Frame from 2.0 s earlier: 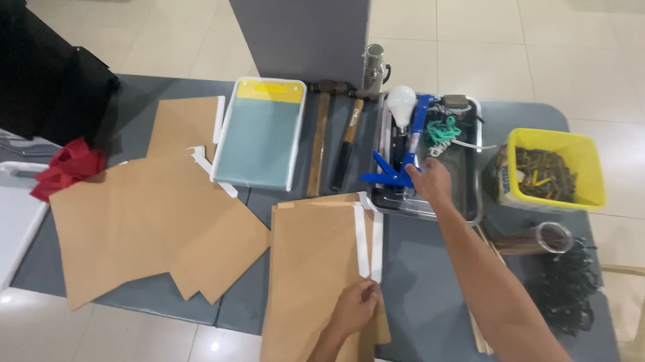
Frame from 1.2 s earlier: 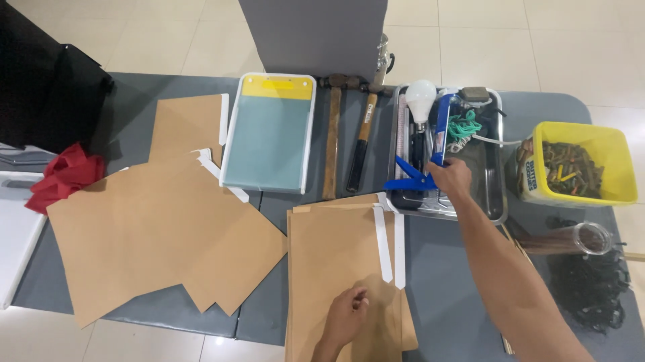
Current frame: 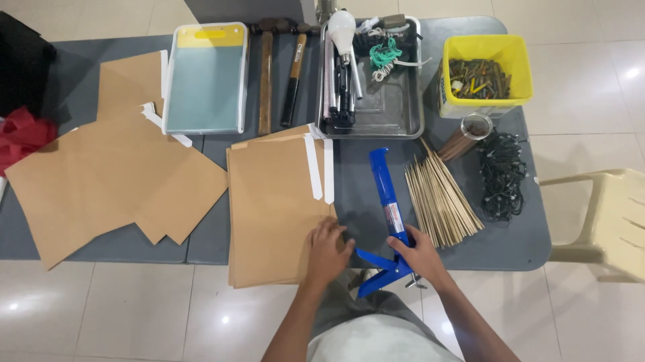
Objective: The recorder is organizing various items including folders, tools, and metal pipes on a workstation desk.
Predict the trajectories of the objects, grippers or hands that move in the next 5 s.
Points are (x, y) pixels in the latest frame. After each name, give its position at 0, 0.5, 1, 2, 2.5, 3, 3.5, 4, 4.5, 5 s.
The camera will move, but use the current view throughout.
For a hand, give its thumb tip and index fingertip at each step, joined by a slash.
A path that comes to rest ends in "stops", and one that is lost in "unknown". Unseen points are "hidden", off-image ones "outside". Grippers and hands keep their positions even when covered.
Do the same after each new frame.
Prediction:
blue caulking gun: (395, 223) (348, 227) (391, 203) (398, 213) (382, 225) (380, 231) stops
silver and black folding tripod: (343, 88) (343, 88) (343, 88) (343, 88) (343, 88) (343, 88) (343, 88) (346, 86) (361, 88) (372, 86)
silver metal tube: (356, 76) (356, 76) (356, 76) (356, 76) (356, 76) (352, 81) (362, 111) (325, 121) (321, 113) (328, 125)
brown envelope with white flap: (147, 173) (147, 173) (149, 181) (133, 189) stops
left hand: (352, 243)/(344, 227) (355, 290)/(335, 281) (198, 220)/(179, 214) (232, 196)/(222, 184) (343, 102)/(334, 95) (360, 101)/(351, 103) (367, 128)/(356, 134) (319, 142)/(326, 151) (326, 125)/(322, 125) (334, 127)/(333, 129)
right hand: (390, 239)/(398, 226) (343, 248)/(349, 233) (354, 213)/(362, 219) (364, 216)/(375, 225) (369, 218)/(382, 212) (395, 192)/(403, 183) (363, 67)/(373, 71) (342, 105)/(362, 95) (364, 99)/(369, 104) (373, 94)/(374, 95)

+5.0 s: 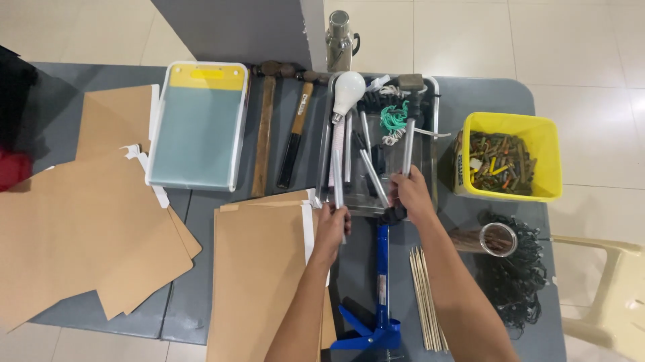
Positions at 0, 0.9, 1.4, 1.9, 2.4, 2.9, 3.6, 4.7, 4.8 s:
blue caulking gun: (382, 292) (382, 292) (382, 292) (382, 292) (382, 292) (382, 292) (367, 287) (378, 286) (368, 283)
silver and black folding tripod: (393, 166) (365, 273) (331, 306) (306, 302) (295, 307) (329, 291) (358, 293) (394, 303) (386, 297)
silver metal tube: (339, 196) (246, 296) (263, 324) (272, 323) (257, 292) (321, 293) (343, 301) (395, 307) (388, 299)
left hand: (345, 208)/(344, 207) (244, 320)/(274, 305) (286, 351)/(285, 336) (291, 352)/(291, 341) (275, 319)/(266, 302) (318, 315)/(325, 298) (330, 347)/(329, 319) outside/(351, 352) outside/(336, 349)
right hand: (394, 175)/(395, 176) (394, 292)/(379, 295) (352, 340)/(345, 339) (322, 334)/(320, 336) (299, 334)/(295, 338) (320, 323)/(315, 311) (349, 310)/(343, 314) (383, 327)/(402, 303) (379, 324)/(398, 303)

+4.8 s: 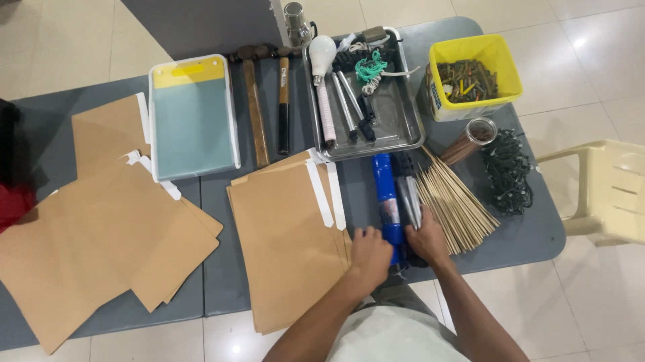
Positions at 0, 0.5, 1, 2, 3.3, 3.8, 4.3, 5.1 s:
blue caulking gun: (389, 213) (361, 219) stops
silver and black folding tripod: (410, 206) (390, 203) (389, 209) stops
silver metal tube: (412, 204) (390, 204) (390, 212) stops
pair of silver tubes with black ends: (350, 103) (350, 103) (350, 103) (372, 101) (406, 200) stops
white light bulb: (321, 55) (321, 55) (321, 55) (321, 55) (321, 55) (321, 55) (333, 63) (284, 200)
green and white rope bundle: (370, 69) (370, 69) (370, 69) (370, 69) (370, 69) (370, 69) (370, 69) (387, 71)
left hand: (378, 264)/(380, 253) (365, 278)/(355, 254) (359, 277)/(349, 246) (353, 273)/(352, 264) (300, 270)/(285, 252) (333, 152)/(321, 135) (340, 90)/(324, 86) (283, 233)/(270, 232)
right hand: (410, 225)/(421, 206) (389, 225)/(404, 206) (395, 182)/(408, 163) (375, 136)/(383, 103) (412, 227)/(430, 201) (418, 238)/(434, 212) (448, 247)/(444, 241) (378, 93)/(387, 59)

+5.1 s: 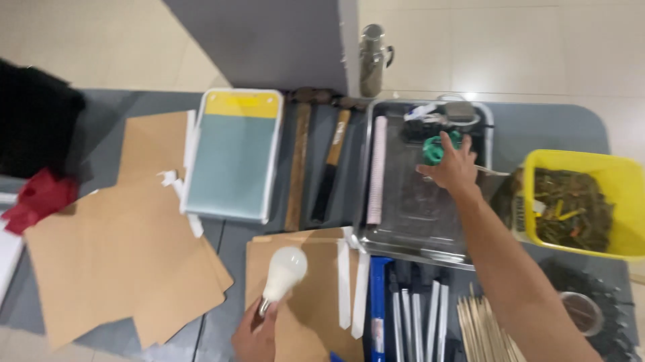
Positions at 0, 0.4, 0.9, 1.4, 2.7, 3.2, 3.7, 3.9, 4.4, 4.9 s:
white light bulb: (283, 274) (232, 313) (198, 278) (195, 234) (224, 222) (216, 236) (227, 236) stops
green and white rope bundle: (438, 151) (433, 171) (375, 179) (230, 238) (218, 290) stops
pink patterned roll: (377, 169) (377, 169) (377, 169) (377, 169) (377, 169) (377, 169) (373, 157) (379, 161) (382, 162) (337, 228)
left hand: (275, 306)/(263, 297) (223, 347)/(215, 341) (189, 315)/(198, 311) (189, 270)/(196, 263) (213, 250)/(204, 245) (223, 267)/(209, 257) (307, 354)/(294, 336) (312, 356)/(300, 334) (313, 352)/(299, 329) (341, 264)/(345, 257)
right hand: (422, 170)/(443, 134) (424, 183)/(430, 168) (363, 192)/(365, 178) (214, 253)/(213, 240) outside/(334, 359) (426, 246)/(428, 238) (356, 203)/(378, 197) (364, 204)/(386, 190) (376, 203)/(392, 192) (360, 286)/(357, 274)

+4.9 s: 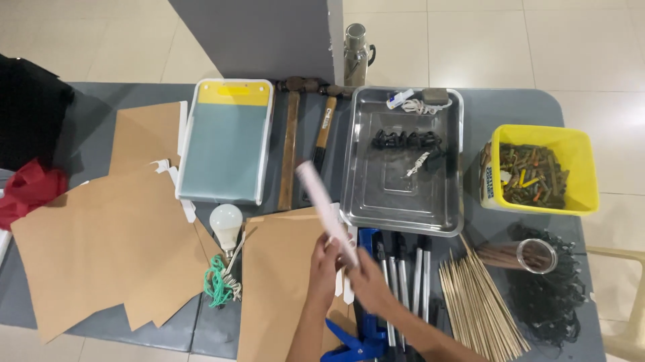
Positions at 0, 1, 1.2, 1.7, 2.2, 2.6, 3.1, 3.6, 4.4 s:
pink patterned roll: (328, 213) (232, 273) (232, 273) (235, 270) (235, 285) stops
coiled black cable: (406, 140) (405, 152) (420, 138) (260, 184) (191, 288) (183, 256) (202, 258) (195, 265) (195, 265)
small black item with white cord: (424, 163) (424, 163) (424, 163) (424, 163) (424, 163) (424, 163) (416, 186) (410, 189) (325, 194)
left hand: (334, 245)/(336, 240) (232, 291)/(217, 284) (235, 291)/(220, 280) (242, 312)/(234, 293) (204, 296)/(211, 290) (186, 274)/(177, 269) (214, 269)/(191, 262) (318, 275)/(305, 259) (321, 280)/(307, 259)
right hand: (352, 266)/(349, 256) (418, 176)/(423, 158) (421, 160)/(426, 144) (258, 207)/(263, 200) (202, 325)/(198, 297) (359, 254)/(360, 245) (422, 206)/(425, 182) (419, 204)/(414, 180) (330, 197)/(320, 178)

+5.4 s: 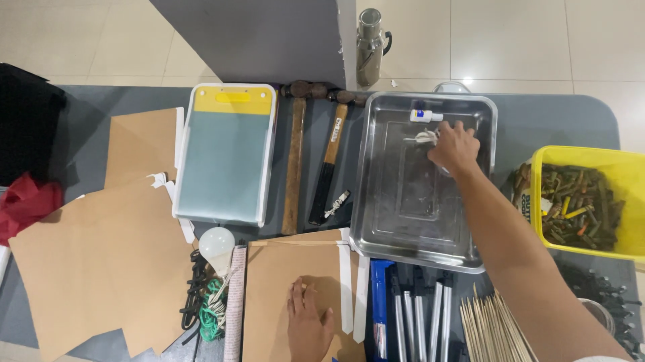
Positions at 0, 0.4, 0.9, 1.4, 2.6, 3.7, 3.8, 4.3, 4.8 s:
gray charger with white cable: (431, 137) (419, 122) (418, 144) (354, 223) (205, 272) (180, 235) (178, 238) (174, 250) (181, 243)
small white bottle with blue label: (425, 116) hidden hidden hidden (224, 295) (226, 266) (225, 265) (227, 259) (223, 246)
left hand: (329, 312)/(312, 285) (329, 313)/(312, 285) (329, 313)/(311, 286) (313, 289)/(309, 269) (170, 342)/(163, 329) (156, 288)/(160, 274) (155, 287)/(162, 272) (156, 297)/(157, 269) (163, 276)/(161, 253)
right hand: (437, 155)/(442, 131) (423, 134)/(425, 107) (420, 160)/(428, 141) (349, 252)/(351, 220) (182, 299)/(200, 279) (160, 247)/(183, 244) (157, 255)/(181, 256) (154, 279)/(170, 267) (159, 301)/(163, 284)

